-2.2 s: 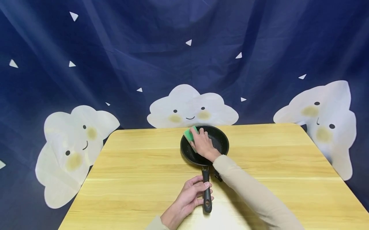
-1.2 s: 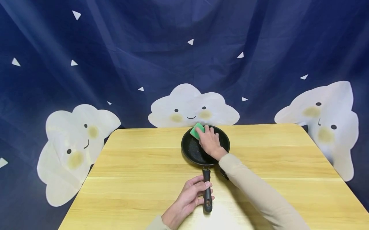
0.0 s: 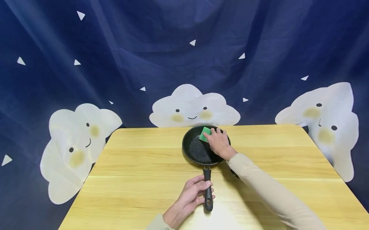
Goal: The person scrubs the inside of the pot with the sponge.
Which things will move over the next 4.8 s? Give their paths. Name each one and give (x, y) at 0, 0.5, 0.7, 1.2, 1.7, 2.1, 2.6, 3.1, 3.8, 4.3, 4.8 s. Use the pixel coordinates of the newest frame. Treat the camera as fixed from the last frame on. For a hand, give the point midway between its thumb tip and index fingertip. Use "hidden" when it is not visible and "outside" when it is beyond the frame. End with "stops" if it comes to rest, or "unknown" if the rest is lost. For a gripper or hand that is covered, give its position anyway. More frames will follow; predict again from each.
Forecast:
green and yellow sponge: (206, 135) (208, 138) (209, 139) (211, 142) (211, 144) (210, 147) (209, 150) (207, 151) (203, 153) (200, 154) (196, 154)
right hand: (207, 139) (209, 140) (210, 142) (212, 144) (213, 147) (212, 149) (210, 153) (208, 154) (204, 157) (200, 157) (194, 156)

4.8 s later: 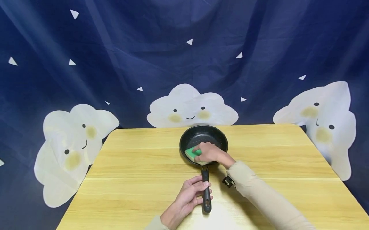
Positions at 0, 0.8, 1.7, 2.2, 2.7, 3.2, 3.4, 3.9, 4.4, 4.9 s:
green and yellow sponge: (194, 155) (191, 153) (187, 147) (187, 145) (187, 143) (187, 142) (188, 142) (190, 138) (194, 136) (198, 134)
right hand: (192, 157) (186, 151) (183, 145) (183, 142) (183, 140) (184, 139) (186, 138) (189, 138) (194, 139) (199, 138)

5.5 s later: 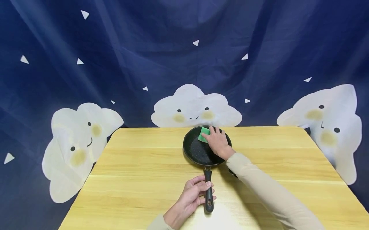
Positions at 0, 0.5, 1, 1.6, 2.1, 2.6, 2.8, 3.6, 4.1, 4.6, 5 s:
green and yellow sponge: (205, 135) (208, 137) (210, 140) (211, 143) (211, 146) (210, 147) (210, 148) (208, 150) (207, 151) (204, 153) (202, 154)
right hand: (206, 138) (209, 140) (211, 143) (211, 144) (211, 148) (211, 151) (211, 151) (209, 154) (207, 155) (205, 156) (202, 157)

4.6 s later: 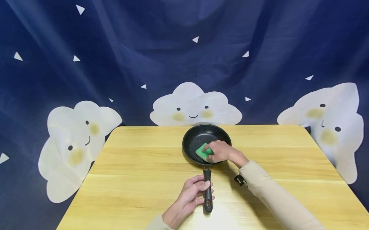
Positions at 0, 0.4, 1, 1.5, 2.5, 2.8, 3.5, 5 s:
green and yellow sponge: (204, 153) (202, 154) (199, 155) (197, 154) (192, 149) (191, 147) (189, 144) (196, 130)
right hand: (204, 155) (202, 156) (196, 156) (193, 154) (187, 147) (187, 145) (186, 140) (194, 134)

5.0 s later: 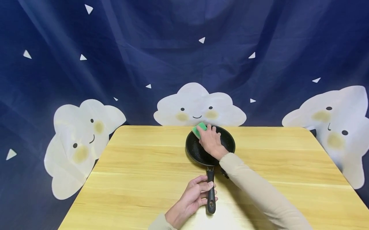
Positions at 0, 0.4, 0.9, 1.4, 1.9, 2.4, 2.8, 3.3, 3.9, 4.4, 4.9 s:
green and yellow sponge: (200, 131) (205, 129) (211, 129) (214, 130) (218, 132) (221, 136) (223, 139) (223, 142) (220, 148) (216, 151) (211, 155)
right hand: (198, 134) (203, 133) (210, 133) (214, 134) (218, 135) (221, 139) (223, 143) (223, 146) (220, 152) (217, 155) (211, 158)

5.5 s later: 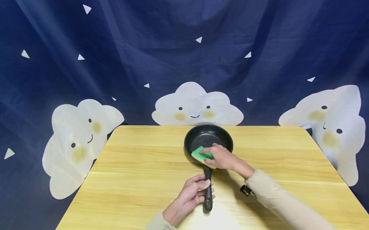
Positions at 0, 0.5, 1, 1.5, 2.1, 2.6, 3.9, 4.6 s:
green and yellow sponge: (202, 156) (200, 156) (195, 154) (192, 151) (192, 147) (192, 145) (193, 139) (197, 133)
right hand: (202, 157) (198, 155) (193, 152) (189, 149) (188, 145) (188, 142) (191, 135) (197, 136)

